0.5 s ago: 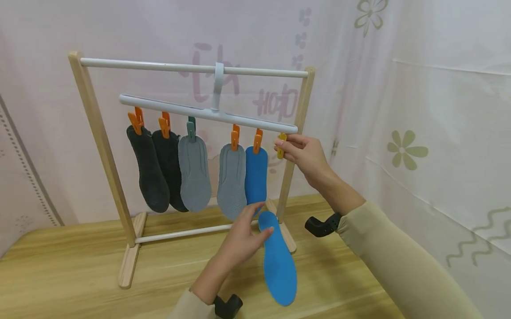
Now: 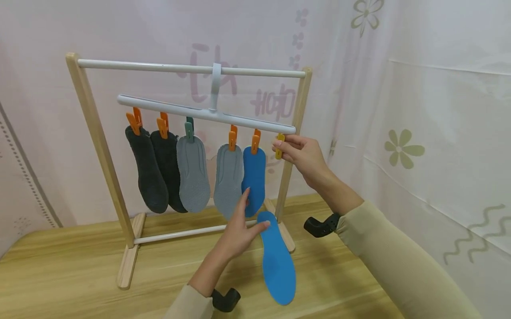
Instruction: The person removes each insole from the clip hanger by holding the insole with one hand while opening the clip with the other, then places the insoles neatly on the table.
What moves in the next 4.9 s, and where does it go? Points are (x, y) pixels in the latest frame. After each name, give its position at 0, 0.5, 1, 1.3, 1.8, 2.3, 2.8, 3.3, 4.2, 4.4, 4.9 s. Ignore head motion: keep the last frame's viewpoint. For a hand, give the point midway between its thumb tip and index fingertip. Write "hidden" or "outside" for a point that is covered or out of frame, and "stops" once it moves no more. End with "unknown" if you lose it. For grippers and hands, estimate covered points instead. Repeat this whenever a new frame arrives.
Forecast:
blue insole: (254, 182) (254, 182) (254, 182) (256, 184) (265, 189) (265, 191) (258, 195) stops
left hand: (267, 203) (260, 200) (257, 203) (256, 203) (265, 210) (268, 216) (259, 221) stops
right hand: (285, 140) (285, 140) (287, 140) (286, 141) (285, 140) (285, 140) (288, 141) (295, 152) (276, 139) (272, 136) (268, 132)

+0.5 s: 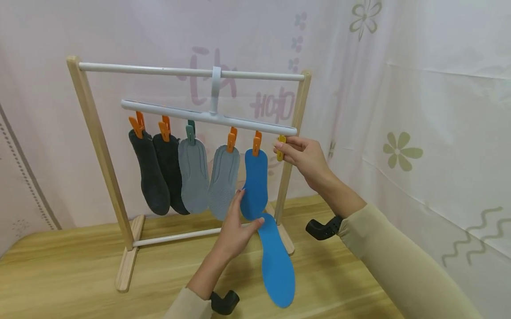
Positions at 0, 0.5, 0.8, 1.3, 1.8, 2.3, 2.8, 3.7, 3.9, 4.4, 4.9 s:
blue insole: (255, 184) (255, 184) (257, 186) (267, 192) (266, 194) (259, 197) stops
left hand: (262, 202) (259, 206) (258, 205) (267, 212) (270, 219) (261, 223) stops
right hand: (286, 141) (288, 142) (287, 142) (286, 142) (286, 142) (289, 143) (296, 154) (276, 141) (272, 137) (268, 134) (267, 131)

